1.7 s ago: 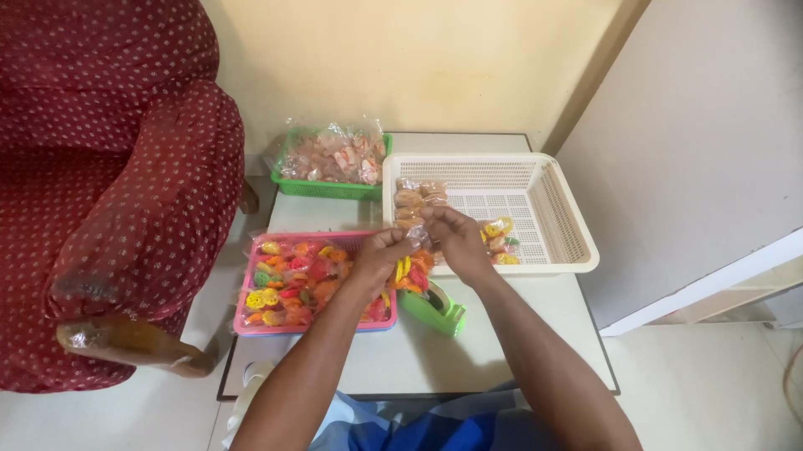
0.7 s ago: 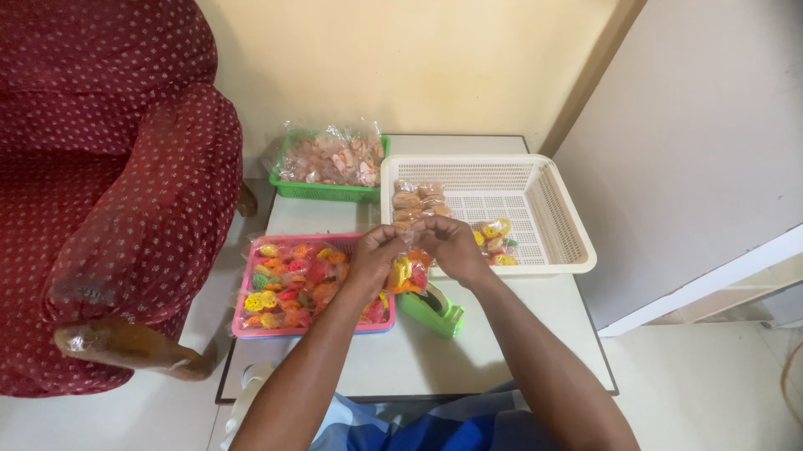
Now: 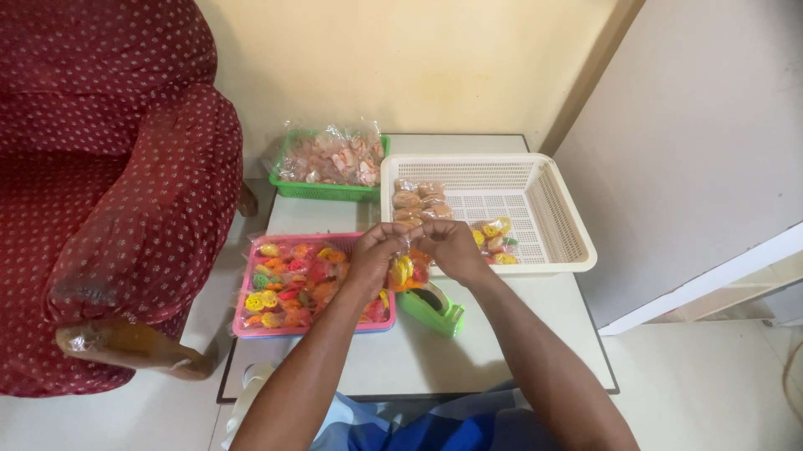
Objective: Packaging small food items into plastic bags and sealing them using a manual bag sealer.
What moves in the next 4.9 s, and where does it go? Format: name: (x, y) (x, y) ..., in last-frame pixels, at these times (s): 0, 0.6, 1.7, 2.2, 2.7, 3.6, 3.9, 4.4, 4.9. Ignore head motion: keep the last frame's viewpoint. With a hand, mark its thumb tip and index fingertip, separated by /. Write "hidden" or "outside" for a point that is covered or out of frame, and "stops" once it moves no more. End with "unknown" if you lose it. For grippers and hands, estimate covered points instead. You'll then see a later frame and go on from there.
clear bag of yellow, orange and red snacks: (409, 267) (410, 265) (414, 260) (409, 254) (406, 238) (407, 233) (411, 233) (421, 240) (434, 252)
left hand: (406, 242)/(407, 230) (411, 243)/(412, 236) (423, 256)/(421, 236) (410, 239)/(412, 232) (404, 242)/(409, 234) (405, 236)/(401, 220) (408, 232)/(405, 216) (419, 240)/(415, 220) (430, 250)/(426, 236)
right hand: (417, 240)/(410, 239) (418, 248)/(415, 235) (422, 240)/(419, 239) (418, 243)/(416, 242) (426, 230)/(423, 242) (419, 231)/(418, 238) (415, 232)/(419, 224) (430, 239)/(432, 235) (456, 279)/(459, 281)

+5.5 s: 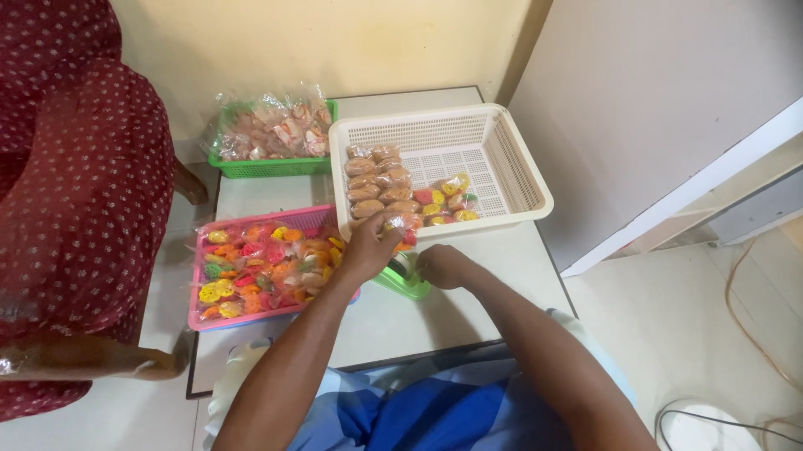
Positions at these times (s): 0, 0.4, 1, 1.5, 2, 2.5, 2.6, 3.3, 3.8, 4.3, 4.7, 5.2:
clear bag of yellow, orange and red snacks: (400, 229) (400, 228) (399, 229) (400, 228) (394, 222) (391, 214) (390, 213) (392, 216) (394, 216) (392, 217) (390, 219) (386, 219)
left hand: (398, 231)/(398, 216) (397, 230)/(396, 214) (399, 229)/(396, 214) (395, 227)/(391, 213) (391, 221)/(388, 206) (386, 214)/(380, 198) (386, 215)/(380, 199) (389, 225)/(387, 200) (388, 227)/(385, 199) stops
right hand: (423, 271)/(420, 270) (428, 269)/(426, 270) (444, 285)/(439, 284) (433, 279)/(434, 278) (436, 281)/(434, 284) (437, 283)/(435, 287) (436, 286)/(435, 290) (405, 223)/(403, 223) (402, 221)/(399, 223) (400, 220)/(397, 224) (393, 221)/(390, 226) (386, 218)/(392, 219)

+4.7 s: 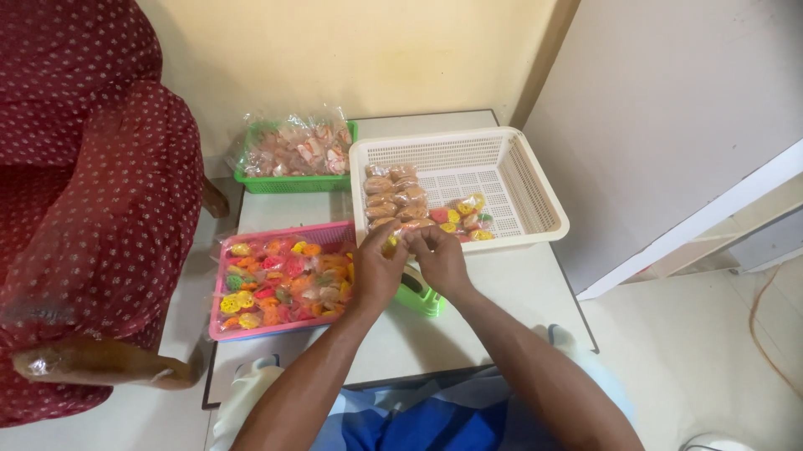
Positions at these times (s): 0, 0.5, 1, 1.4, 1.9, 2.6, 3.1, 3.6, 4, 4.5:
clear bag of yellow, orange and red snacks: (405, 236) (401, 236) (401, 232) (401, 232) (396, 230) (428, 209) (442, 186) (446, 193) (447, 199) (437, 200)
left hand: (405, 243)/(400, 220) (401, 243)/(398, 220) (399, 237)/(397, 214) (394, 237)/(392, 214) (392, 238)/(394, 218) (421, 226)/(416, 196) (440, 196)/(439, 177) (438, 202)/(439, 186) (433, 206)/(433, 198) (413, 188)/(415, 172)
right hand: (408, 237)/(406, 242) (401, 234)/(407, 235) (403, 231)/(406, 229) (414, 237)/(410, 228) (409, 231)/(402, 227) (437, 207)/(433, 199) (451, 185)/(451, 177) (456, 184)/(455, 183) (450, 199)/(450, 198) (453, 200)/(448, 196)

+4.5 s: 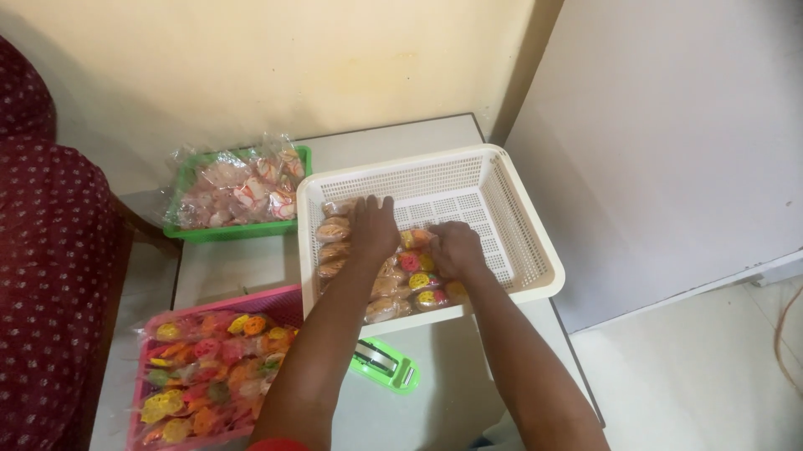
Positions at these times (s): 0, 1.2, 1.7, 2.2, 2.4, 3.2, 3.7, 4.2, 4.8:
left hand: (387, 228)/(389, 205) (408, 237)/(416, 214) (422, 241)/(420, 225) (421, 232)/(417, 214) (423, 243)/(422, 219) (418, 232)/(415, 209) (408, 240)/(410, 234) (409, 243)/(413, 229) (406, 251)/(413, 233)
right hand: (435, 240)/(431, 231) (445, 229)/(443, 221) (436, 233)/(430, 231) (436, 245)/(433, 238) (433, 244)/(430, 240) (437, 236)/(440, 225) (436, 242)/(431, 239) (443, 228)/(439, 229) (426, 235)/(431, 227)

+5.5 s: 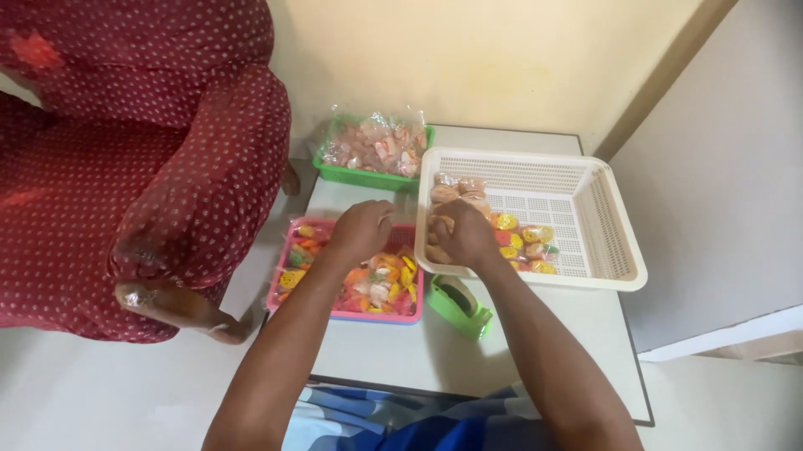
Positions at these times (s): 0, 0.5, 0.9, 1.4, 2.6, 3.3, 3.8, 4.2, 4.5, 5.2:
clear bag of orange and yellow wheel snacks: (404, 269) (404, 269) (402, 268) (403, 253) (425, 236) (440, 247) (434, 254) (430, 254) (429, 255) (435, 264)
left hand: (389, 221)/(393, 215) (371, 245)/(380, 234) (389, 251)/(399, 242) (388, 242)/(396, 234) (438, 262)/(436, 244) (432, 214)/(437, 213) (439, 219)/(436, 220) (428, 215)/(426, 216) (427, 218)/(426, 217) (440, 225)/(441, 223)
right hand: (439, 223)/(437, 213) (401, 246)/(400, 245) (407, 254)/(410, 255) (407, 232)/(406, 232) (436, 221)/(435, 219) (448, 232)/(450, 228) (449, 235)/(445, 230) (446, 238)/(444, 230) (446, 243)/(438, 236) (441, 241)/(439, 228)

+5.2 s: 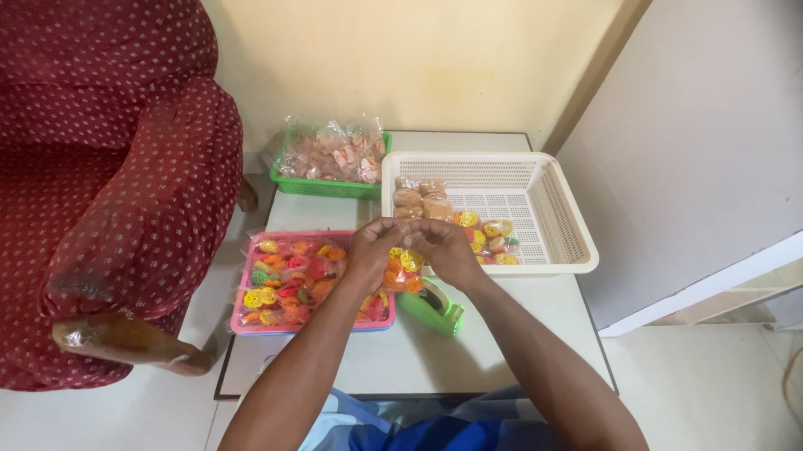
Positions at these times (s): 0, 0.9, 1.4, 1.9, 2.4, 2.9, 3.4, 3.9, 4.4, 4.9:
clear bag of orange and yellow wheel snacks: (403, 264) (412, 259) (417, 264) (417, 269) (411, 266) (412, 268) (415, 268) (413, 265) (415, 262) (414, 251)
left hand: (405, 226)/(405, 223) (409, 235)/(407, 227) (412, 236)/(411, 236) (421, 237)/(422, 234) (414, 236)/(413, 232) (411, 240)/(410, 230) (411, 236)/(410, 229) (412, 243)/(414, 237) (426, 261)/(417, 237) (413, 243)/(419, 221)
right hand: (407, 241)/(404, 228) (424, 226)/(420, 222) (427, 225)/(422, 224) (417, 228)/(414, 227) (420, 236)/(413, 232) (421, 237)/(410, 232) (418, 241)/(412, 234) (422, 246)/(416, 232) (428, 243)/(424, 235) (428, 238)/(419, 234)

